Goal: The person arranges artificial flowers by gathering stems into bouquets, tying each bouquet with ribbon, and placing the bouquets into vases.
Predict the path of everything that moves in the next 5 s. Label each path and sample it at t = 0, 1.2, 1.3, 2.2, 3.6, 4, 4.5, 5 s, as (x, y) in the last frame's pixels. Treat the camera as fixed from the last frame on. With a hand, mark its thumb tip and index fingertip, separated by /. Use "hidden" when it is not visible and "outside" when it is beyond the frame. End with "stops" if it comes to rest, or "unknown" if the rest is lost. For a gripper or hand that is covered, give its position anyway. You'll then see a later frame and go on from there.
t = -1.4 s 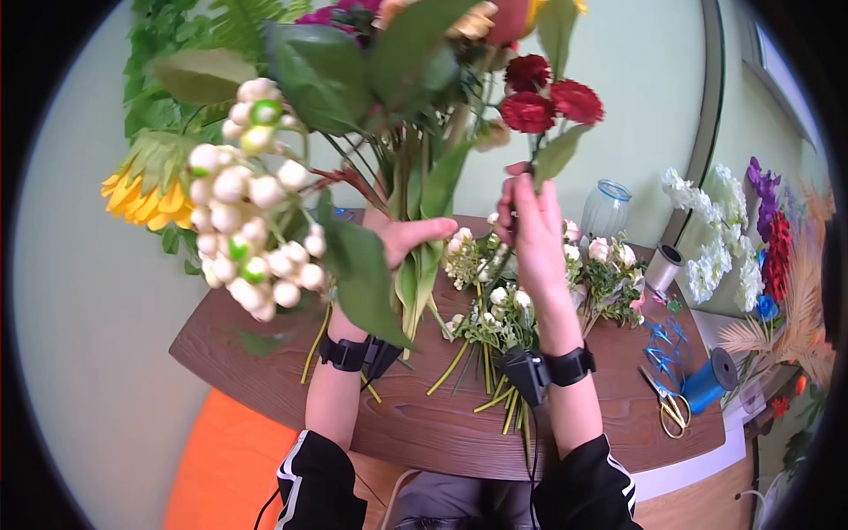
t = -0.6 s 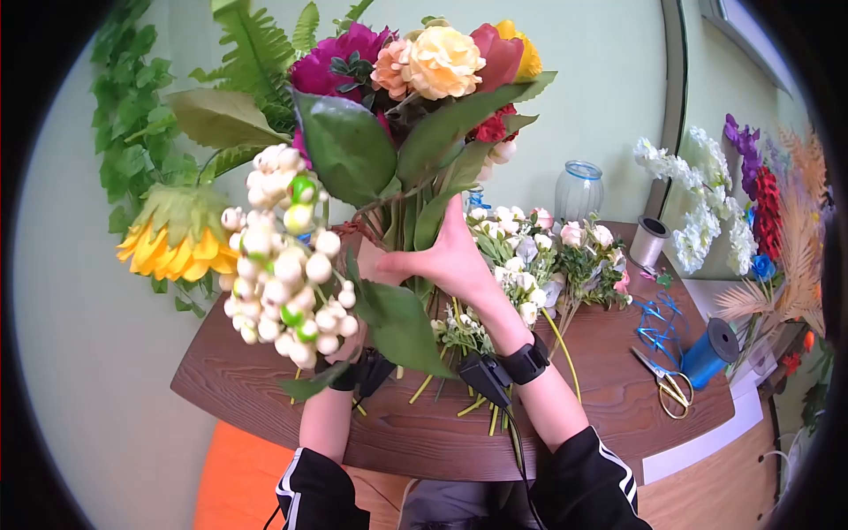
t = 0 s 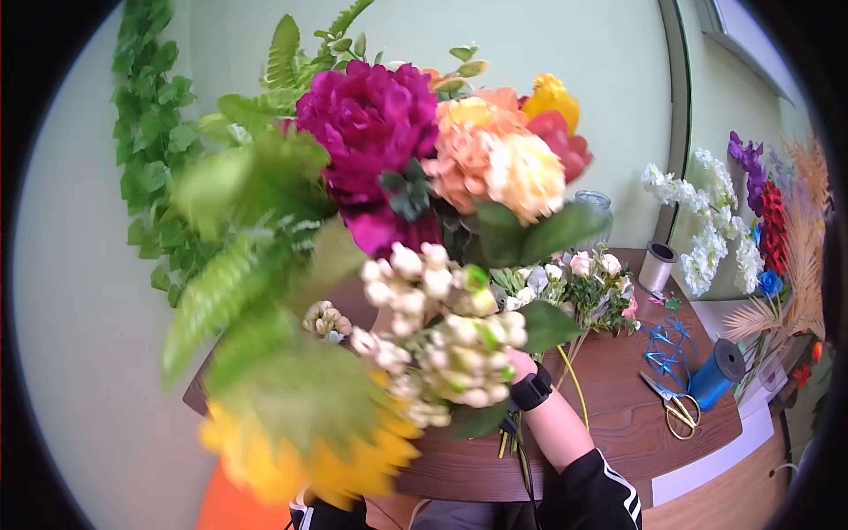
mixed flower bouquet: (378, 245) (377, 239) (373, 239) (370, 233) (359, 234) (358, 236) (359, 240) (365, 239)
blue ribbon piece: hidden hidden hidden hidden (631, 252) (604, 275) (568, 302) (532, 328)
left hand: (414, 322)/(403, 289) (393, 293)/(386, 278) (391, 293)/(385, 279) (400, 293)/(397, 278) (408, 295)/(406, 285) (410, 294)/(407, 283) (409, 293)/(413, 283) (403, 291)/(401, 277)
right hand: (411, 288)/(430, 234) (392, 286)/(394, 268) (385, 286)/(391, 264) (384, 286)/(393, 257) (640, 268)/(637, 278) (462, 295)/(472, 290) (413, 323)/(410, 308) (386, 297)/(394, 283)

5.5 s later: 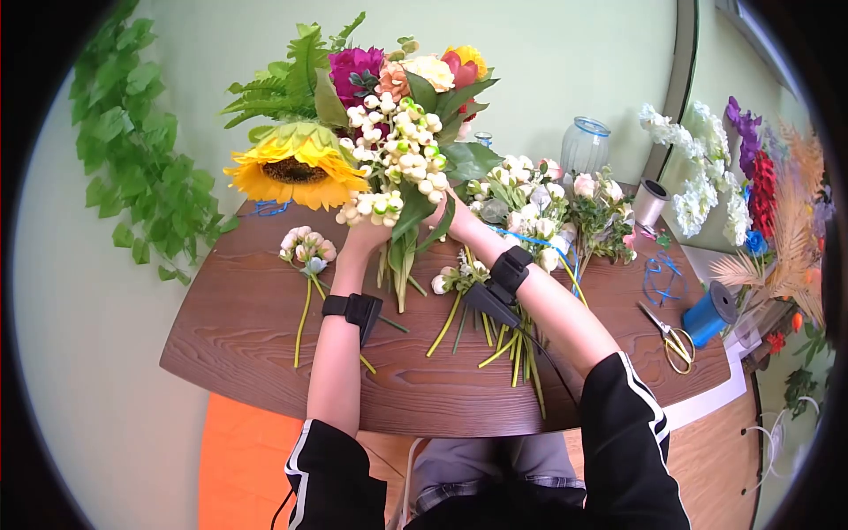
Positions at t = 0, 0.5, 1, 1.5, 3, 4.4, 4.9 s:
mixed flower bouquet: (384, 152) (387, 154) (403, 87) (380, 262) (399, 328) stops
blue ribbon piece: (533, 240) (500, 224) (507, 250) (514, 277) (461, 286) (437, 276) (417, 288)
left hand: (406, 209)/(408, 194) (383, 218)/(368, 188) (433, 192)/(390, 166) (411, 311)/(404, 300) (355, 257)/(365, 277) (425, 242)/(410, 202) (390, 320)/(382, 310)
right hand: (397, 206)/(400, 177) (422, 198)/(416, 194) (397, 167)/(399, 163) (376, 293)/(383, 303) (469, 248)/(444, 245) (399, 299)/(397, 290) (419, 276)/(419, 270)

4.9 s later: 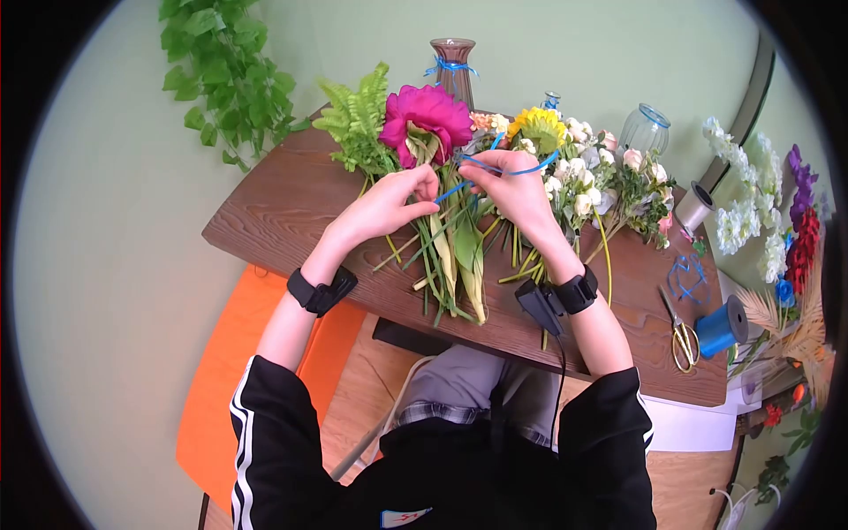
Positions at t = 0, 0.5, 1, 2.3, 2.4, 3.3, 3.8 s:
blue ribbon piece: (464, 183) (461, 194) (465, 206) (445, 215) (447, 220) (456, 227) (459, 223)
left hand: (434, 204)/(429, 194) (427, 201)/(447, 194) (457, 207)/(451, 197) (408, 187)/(409, 199) (405, 205)/(403, 218) (421, 233)/(420, 227) (431, 227)/(429, 231)
right hand: (468, 172)/(469, 169) (474, 210)/(466, 210) (466, 211)/(469, 219) (496, 157)/(502, 178) (499, 173)/(508, 195) (503, 217)/(512, 233) (491, 232)/(489, 232)

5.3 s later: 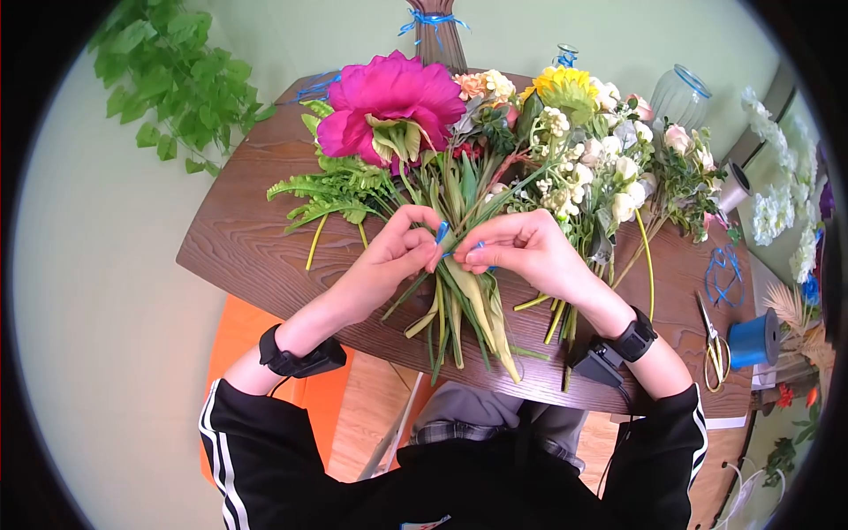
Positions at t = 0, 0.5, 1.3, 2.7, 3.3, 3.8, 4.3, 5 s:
left hand: (436, 247)/(440, 227) (441, 254)/(433, 231) (440, 264)/(432, 237) (433, 250)/(413, 220) (429, 249)/(412, 218) (429, 249)/(410, 220) (429, 250)/(410, 222) (441, 254)/(418, 223)
right hand: (476, 258)/(463, 250) (463, 253)/(449, 245) (459, 242)/(466, 244) (475, 239)/(451, 237) (500, 252)/(486, 255) (484, 238)/(468, 232) (467, 238)/(456, 231) (456, 244)/(448, 235)

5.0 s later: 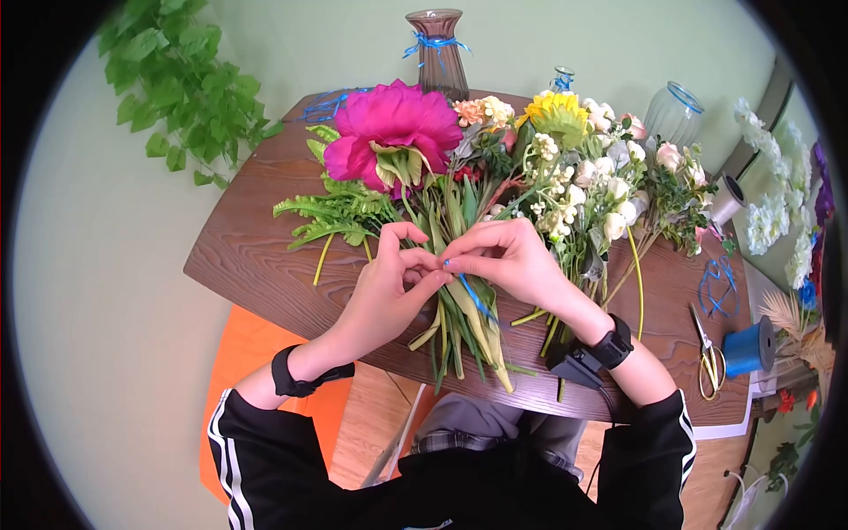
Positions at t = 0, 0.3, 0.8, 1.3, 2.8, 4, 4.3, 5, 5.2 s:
left hand: (442, 273)/(421, 244) (440, 279)/(418, 245) (440, 282)/(425, 254) (453, 293)/(445, 283) (417, 272)/(424, 288) (400, 252)/(396, 291) (392, 248)/(396, 285) (422, 217)/(425, 235) (437, 221)/(440, 236)
right hand: (455, 264)/(448, 255) (456, 260)/(456, 254) (471, 276)/(466, 271) (456, 277)/(453, 276) (479, 256)/(476, 274) (492, 262)/(515, 277) (496, 258)/(512, 278) (464, 220)/(487, 231) (460, 225)/(489, 224)

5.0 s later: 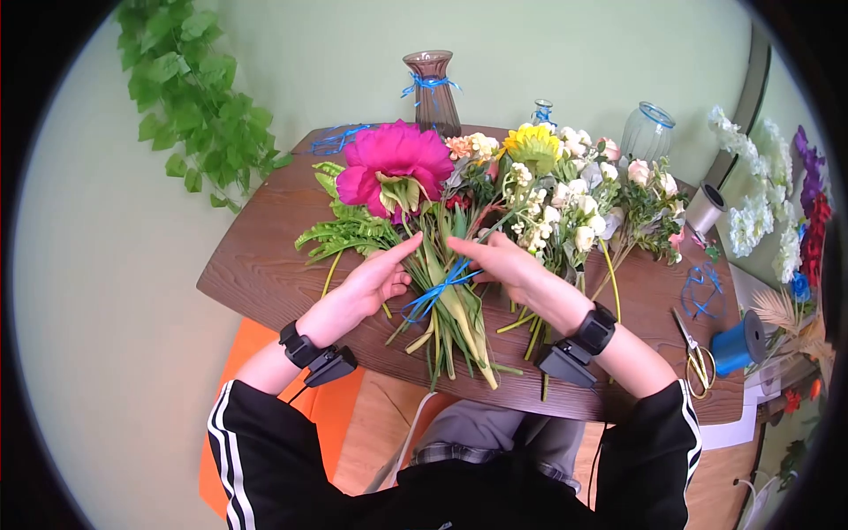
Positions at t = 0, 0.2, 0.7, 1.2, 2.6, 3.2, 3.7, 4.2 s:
mixed flower bouquet: (435, 219) (435, 219) (431, 194) (439, 82) outside outside outside outside
blue ribbon piece: (441, 286) (441, 286) (446, 284) (476, 241) (508, 0) outside outside outside
brown glass vase with blue bow: (433, 93) (433, 93) (433, 93) (433, 93) (433, 93) (432, 90) (432, 119) (441, 168)
left hand: (416, 237)/(420, 253) (429, 240)/(432, 254) (431, 252)/(436, 226) (450, 151)/(450, 127) outside (431, 65)/(435, 58) (432, 92)/(430, 86) (453, 146)/(449, 132)
right hand: (450, 237)/(473, 249) (448, 243)/(476, 244) (441, 258)/(483, 196) (460, 210)/(445, 116) outside outside outside outside

